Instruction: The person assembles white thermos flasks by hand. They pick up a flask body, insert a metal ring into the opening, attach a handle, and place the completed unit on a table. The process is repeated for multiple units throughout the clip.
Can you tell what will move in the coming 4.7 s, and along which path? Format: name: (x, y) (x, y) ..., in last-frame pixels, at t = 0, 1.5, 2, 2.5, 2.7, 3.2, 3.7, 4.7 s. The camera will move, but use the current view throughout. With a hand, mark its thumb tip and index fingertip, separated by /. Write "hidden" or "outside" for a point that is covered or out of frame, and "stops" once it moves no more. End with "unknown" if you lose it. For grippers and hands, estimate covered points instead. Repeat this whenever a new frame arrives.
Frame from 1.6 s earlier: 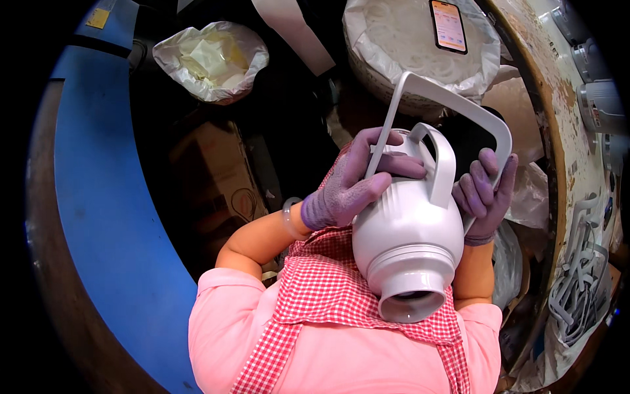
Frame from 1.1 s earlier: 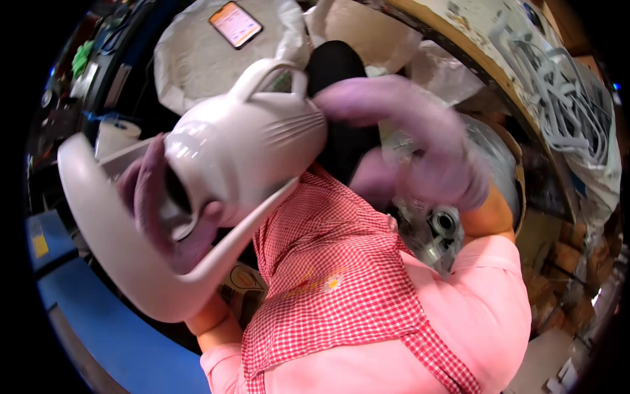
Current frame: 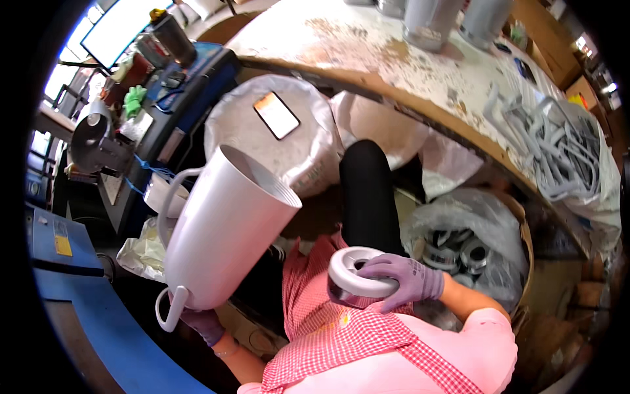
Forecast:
white thermos flask body: (226, 231) (271, 235) (282, 293) (241, 226) (254, 267) (280, 269) (415, 61) outside
white U-shaped carry handle: (171, 308) (160, 247) (112, 315) (96, 341) (88, 349) (137, 260) hidden hidden
flask base with metal ring: (361, 276) (395, 217) (350, 263) (341, 166) (327, 213) (345, 185) (368, 150) hidden
left hand: (184, 296)/(172, 284) (168, 252)/(168, 226) (170, 329)/(118, 288) (182, 339)/(115, 309) (219, 361)/(147, 356) (143, 347)/(85, 312) (310, 299)/(301, 248) (191, 314)/(184, 307)
right hand: (382, 289)/(372, 267) (398, 243)/(413, 196) (311, 228)/(320, 224) (360, 207)/(335, 196) (334, 201)/(322, 217) (323, 264)/(310, 244) (498, 105)/(462, 89) (382, 29)/(397, 19)

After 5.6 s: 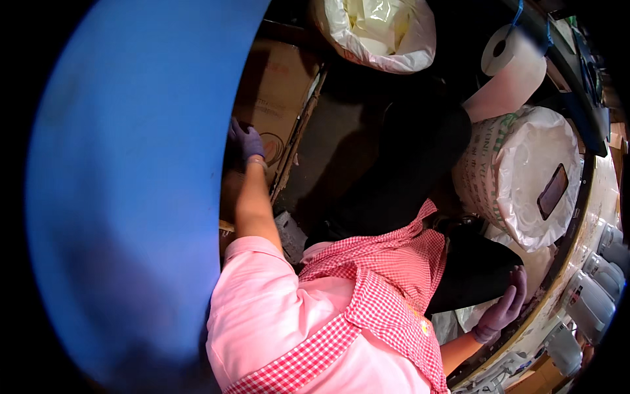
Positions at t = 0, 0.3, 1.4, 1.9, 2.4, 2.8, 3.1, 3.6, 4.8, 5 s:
white thermos flask body: hidden (209, 131) (491, 328) (483, 342) (528, 317) (516, 259) (506, 250) (503, 255) (504, 281) (510, 293)
translucent sealing ring: hidden hidden hidden hidden hidden hidden hidden (558, 172) (502, 274) (506, 298)
left hand: (251, 120)/(236, 112) (226, 119)/(221, 112) (520, 321)/(545, 285) (508, 337)/(536, 305) (524, 326)/(570, 264) (493, 281)/(538, 210) (486, 268)/(531, 211) (484, 266)/(527, 207) (481, 290)/(526, 279) (486, 306)/(531, 279)
right hand: (511, 289)/(517, 272) (484, 274)/(491, 259) (518, 330)/(546, 316) (507, 337)/(517, 328) unknown

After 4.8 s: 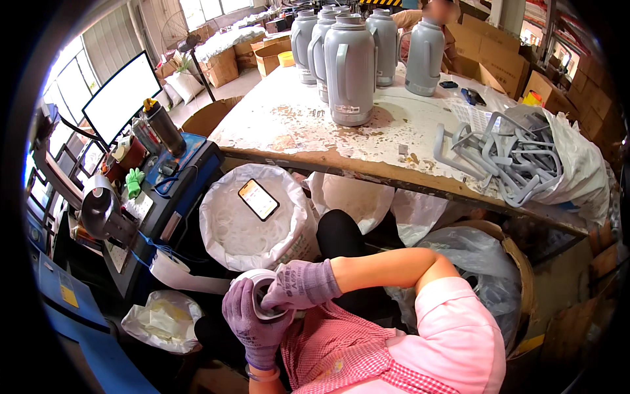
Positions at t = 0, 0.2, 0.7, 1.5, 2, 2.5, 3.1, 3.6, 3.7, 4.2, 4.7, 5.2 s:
white thermos flask body: (264, 295) (263, 294) (242, 304) (253, 277) (261, 276) (259, 277) (261, 273) (266, 277) stops
printed sticker label: hidden hidden hidden hidden hidden (172, 279) (210, 254) (248, 229) (240, 226) (241, 229) stops
left hand: (288, 303)/(250, 282) (286, 306)/(241, 285) (193, 372)/(157, 348) (283, 327)/(242, 319) (293, 324)/(252, 320) (294, 323)/(255, 317) (293, 325)/(250, 320) (298, 326)/(249, 322) stops
right hand: (281, 306)/(277, 305) (287, 323)/(269, 316) (298, 245)/(289, 238) (227, 254)/(210, 216) (181, 260)/(160, 249) (176, 275)/(170, 271) (201, 293)/(195, 289) (265, 220)/(267, 224) (255, 220)/(258, 223) (254, 220)/(257, 223) (253, 221)/(256, 224) (255, 225)/(252, 209)

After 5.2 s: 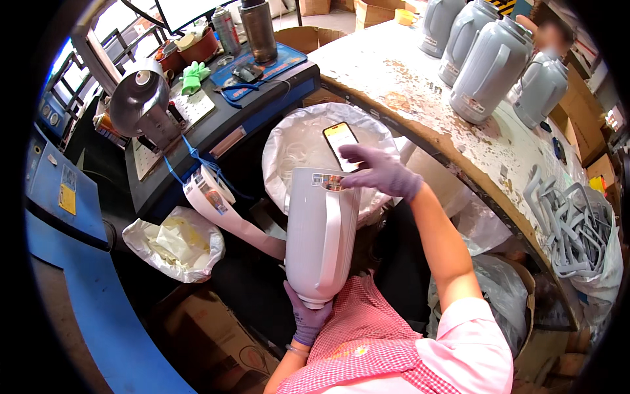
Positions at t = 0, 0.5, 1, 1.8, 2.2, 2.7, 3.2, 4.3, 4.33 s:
white thermos flask body: (322, 236) (303, 241) (317, 262) (216, 40) (155, 84) (142, 96) stops
white thermos flask body: (139, 99) (139, 99) (139, 99) (76, 142) (142, 282) (244, 240) (347, 285) (348, 334) (348, 335)
printed sticker label: (329, 182) (354, 185) hidden hidden hidden hidden hidden hidden hidden
left hand: (334, 298)/(286, 279) (272, 309)/(234, 289) (185, 291)/(173, 261) (105, 167)/(111, 163) (205, 321)/(198, 314) (229, 342)/(203, 290) (252, 235)/(254, 181) (364, 379)/(320, 370) (367, 376)/(319, 370)
right hand: (346, 180)/(344, 159) (345, 141)/(339, 150) (389, 210)/(370, 192) (260, 47)/(256, 53) (178, 74)/(180, 67) (285, 212)/(265, 166) (404, 247)/(406, 198) (366, 231)/(357, 257) (358, 236)/(352, 262)

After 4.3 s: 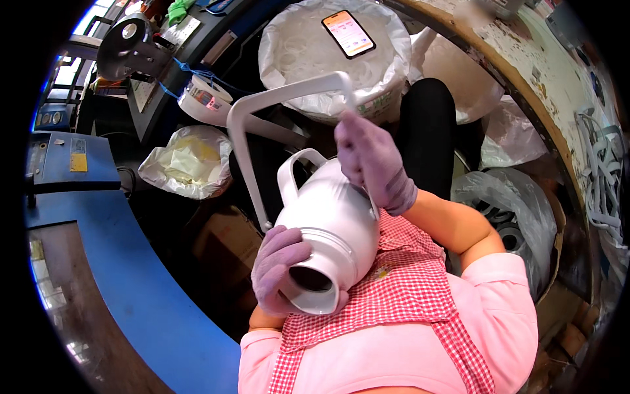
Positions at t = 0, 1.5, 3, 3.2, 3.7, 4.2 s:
white thermos flask body: (328, 227) (427, 242) (274, 113) (269, 134) (325, 151) (357, 184)
white U-shaped carry handle: (288, 91) (363, 104) (187, 197) (191, 214) (225, 182) (241, 183)
flask base with metal ring: hidden hidden (396, 222) (399, 188) (472, 136) (503, 176)
left hand: (357, 289)/(293, 272) (326, 191)/(335, 177) (219, 185)/(192, 168) (199, 204)/(195, 180) (237, 179)/(252, 160) (252, 176)/(274, 165)
right hand: (349, 107)/(346, 141) (454, 148)/(407, 170) (412, 259)/(405, 220) (405, 195)/(406, 174) (446, 216)/(500, 138) (488, 191)/(501, 168)

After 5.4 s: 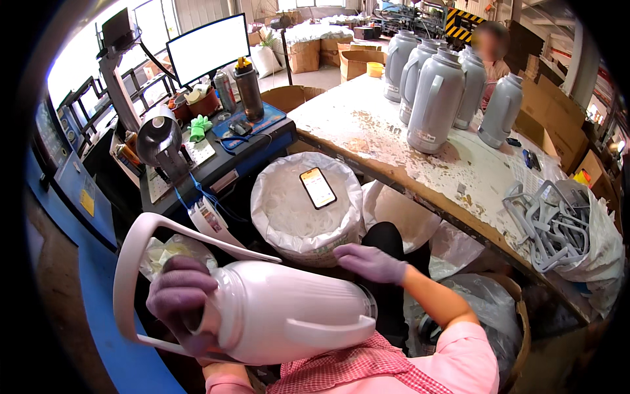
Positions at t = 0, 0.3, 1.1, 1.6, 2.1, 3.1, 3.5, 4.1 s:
white thermos flask body: (435, 103) (435, 103) (435, 103) (434, 90) (427, 91) stops
white thermos flask body: (285, 313) (295, 300) (507, 128) (486, 115) stops
white thermos flask body: hidden hidden hidden hidden hidden (213, 390) (261, 282) (340, 292)
white U-shaped carry handle: (128, 276) (167, 273) hidden hidden hidden hidden hidden hidden
flask base with metal ring: (366, 305) (441, 234) (491, 167) (471, 147) stops
left hand: (228, 335)/(204, 294) (191, 323)/(110, 262) (268, 277)/(251, 250) (199, 332)/(187, 323) (228, 369)/(227, 370) (210, 392)/(213, 381) (241, 310)/(219, 293) (345, 288)/(347, 226)
right hand: (342, 262)/(335, 254) (365, 313)/(356, 298) (505, 138)/(509, 137) (416, 125)/(436, 115) (365, 203)/(368, 193) (295, 290)/(287, 280) (315, 282)/(306, 274) (344, 279)/(339, 257)

